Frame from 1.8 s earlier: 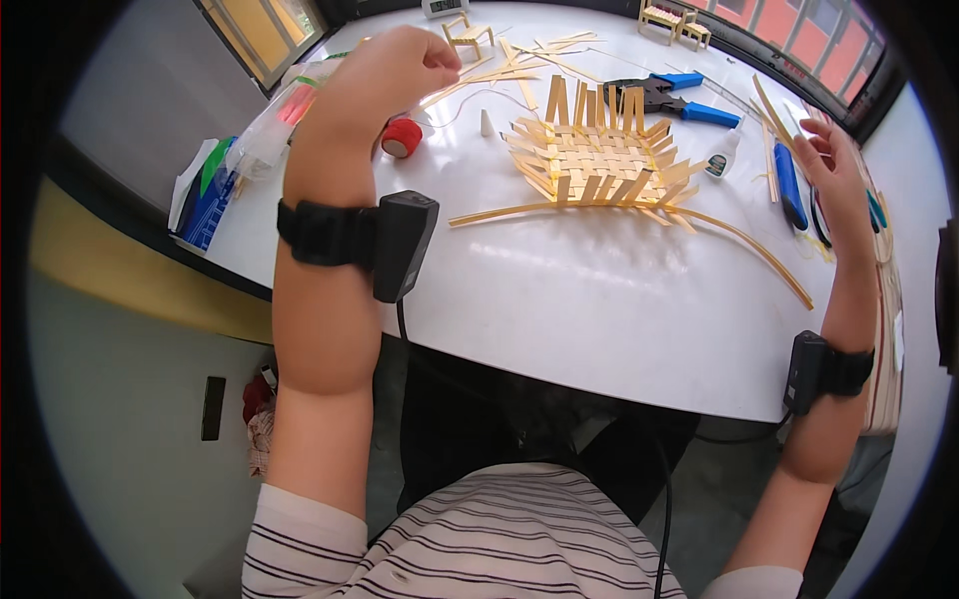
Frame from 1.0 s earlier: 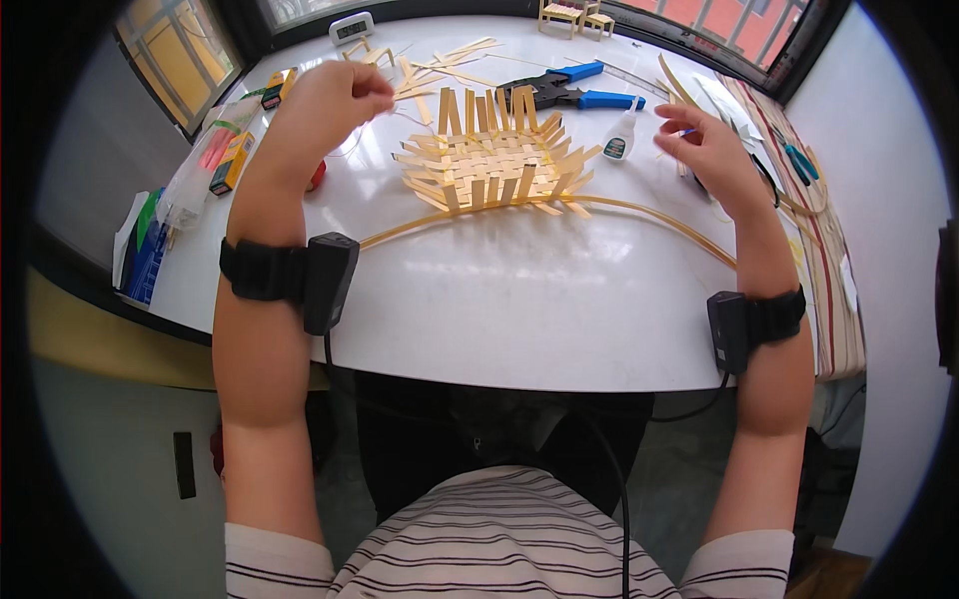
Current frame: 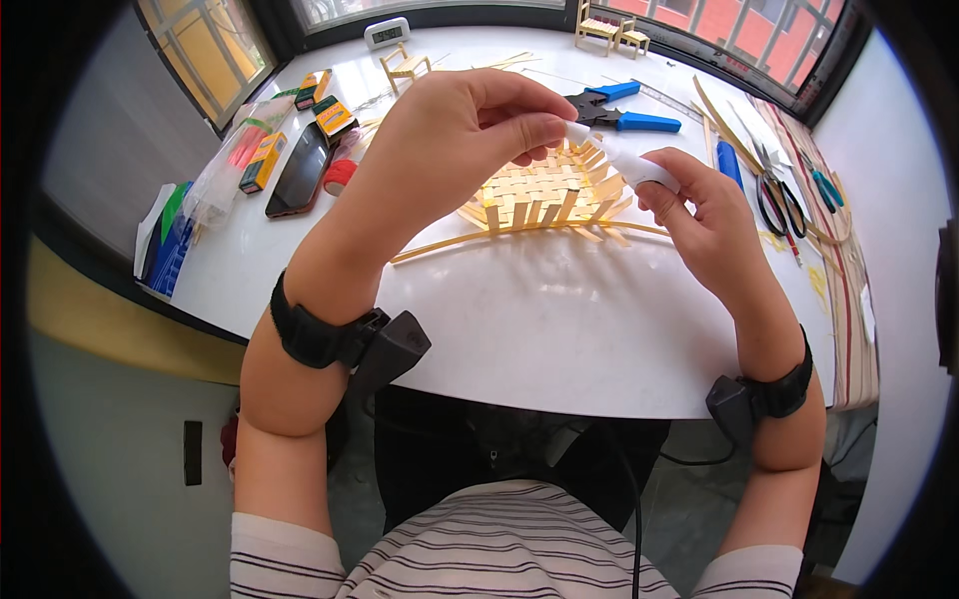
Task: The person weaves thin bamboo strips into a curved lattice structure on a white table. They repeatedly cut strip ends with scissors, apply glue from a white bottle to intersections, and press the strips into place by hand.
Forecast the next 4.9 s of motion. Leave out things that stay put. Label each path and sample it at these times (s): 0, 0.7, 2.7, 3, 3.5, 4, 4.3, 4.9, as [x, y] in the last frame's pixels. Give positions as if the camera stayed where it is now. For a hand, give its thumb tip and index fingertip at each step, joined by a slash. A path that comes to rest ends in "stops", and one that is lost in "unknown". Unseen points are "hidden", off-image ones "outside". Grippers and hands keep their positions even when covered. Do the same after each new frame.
white glue bottle: [641, 171] [631, 206] [682, 155] [676, 162] stops
small white glue cap: [577, 133] [604, 176] [699, 127] stops
woven bamboo lattice: [542, 189] [542, 189] [542, 189] [542, 189] [568, 187] stops
left hand: [560, 129]/[564, 119] [587, 180]/[594, 154] [488, 127]/[476, 122] [555, 224]/[537, 180] [541, 222]/[537, 210] [548, 216]/[540, 200] stops
right hand: [636, 190]/[638, 169] [621, 222]/[615, 210] [670, 173]/[684, 158] [717, 127]/[733, 104] [602, 277]/[599, 194] [610, 244]/[598, 214] [606, 247]/[598, 211] [640, 219]/[629, 200]

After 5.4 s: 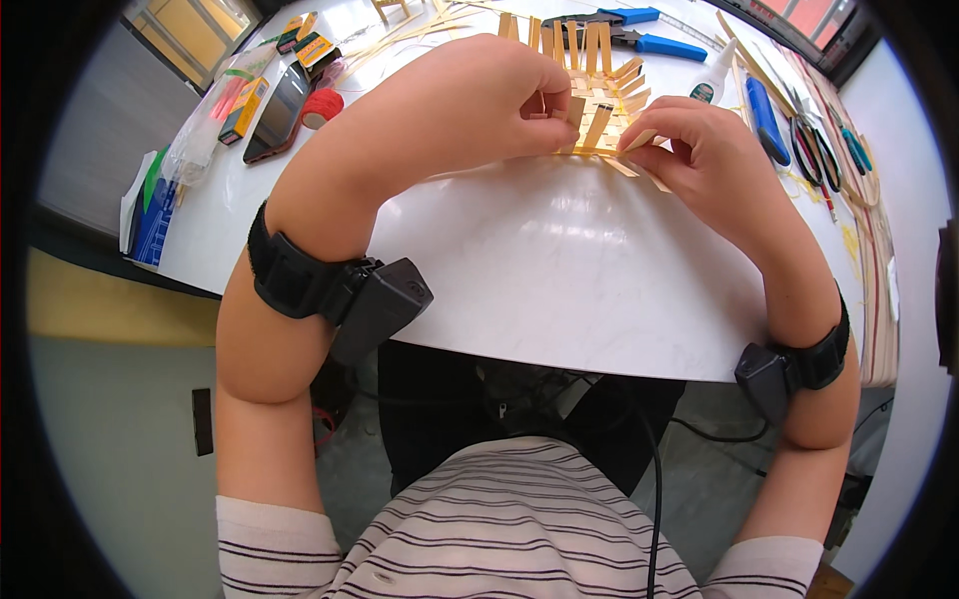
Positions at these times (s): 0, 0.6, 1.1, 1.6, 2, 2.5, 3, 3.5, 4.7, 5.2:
woven bamboo lattice: [587, 108] [589, 107] [587, 107] [587, 104] [592, 99] [593, 98] [583, 89] [581, 103] stops
left hand: [553, 133]/[541, 119] [558, 131]/[540, 119] [559, 129]/[536, 117] [559, 135]/[541, 123] [563, 138]/[544, 127] [582, 141]/[551, 124] [579, 142]/[560, 120] [564, 140]/[549, 124] [562, 119]/[548, 109] [566, 115]/[548, 105]
right hand: [643, 157]/[639, 148] [643, 158]/[636, 149] [640, 155]/[635, 150] [636, 149]/[626, 130] [637, 133]/[632, 128] [660, 85]/[650, 83] [602, 66]/[598, 111] [581, 119]/[600, 122] [595, 138]/[597, 125] [585, 141]/[592, 115]

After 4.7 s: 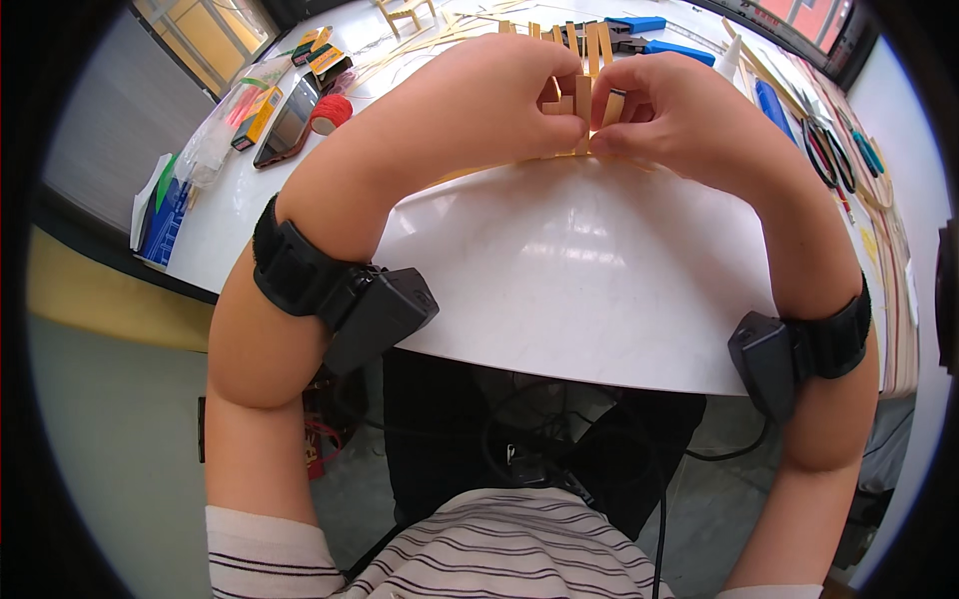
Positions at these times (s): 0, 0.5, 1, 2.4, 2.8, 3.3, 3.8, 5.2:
left hand: [572, 121]/[558, 113] [576, 117]/[558, 110] [571, 116]/[560, 110] [587, 115]/[555, 106] [591, 117]/[562, 107] [584, 117]/[559, 99] stops
right hand: [607, 141]/[608, 128] [596, 145]/[603, 119] [596, 140]/[603, 116] [589, 128]/[589, 118] [604, 121]/[595, 104] [581, 122]/[601, 114] [580, 122]/[598, 114] [574, 119]/[599, 118]

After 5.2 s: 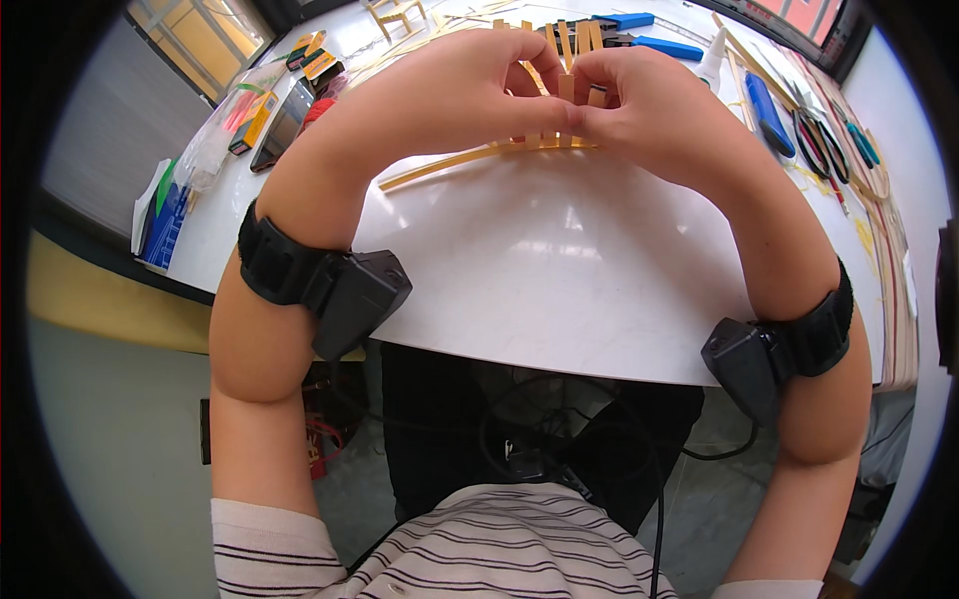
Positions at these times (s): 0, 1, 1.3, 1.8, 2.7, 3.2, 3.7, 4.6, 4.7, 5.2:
left hand: [563, 119]/[544, 102] [547, 128]/[530, 103] [545, 135]/[528, 123] [541, 133]/[533, 125] [540, 140]/[534, 126] [539, 141]/[533, 127] [536, 146]/[525, 141] [538, 146]/[525, 144] [538, 146]/[525, 143] [563, 138]/[532, 120]
right hand: [558, 116]/[584, 114] [570, 119]/[591, 123] [570, 120]/[589, 124] [576, 125]/[592, 124] [582, 121]/[585, 115] [585, 120]/[579, 120] [587, 133]/[584, 131] [581, 131]/[580, 128] [579, 133]/[579, 129] [590, 51]/[612, 58]

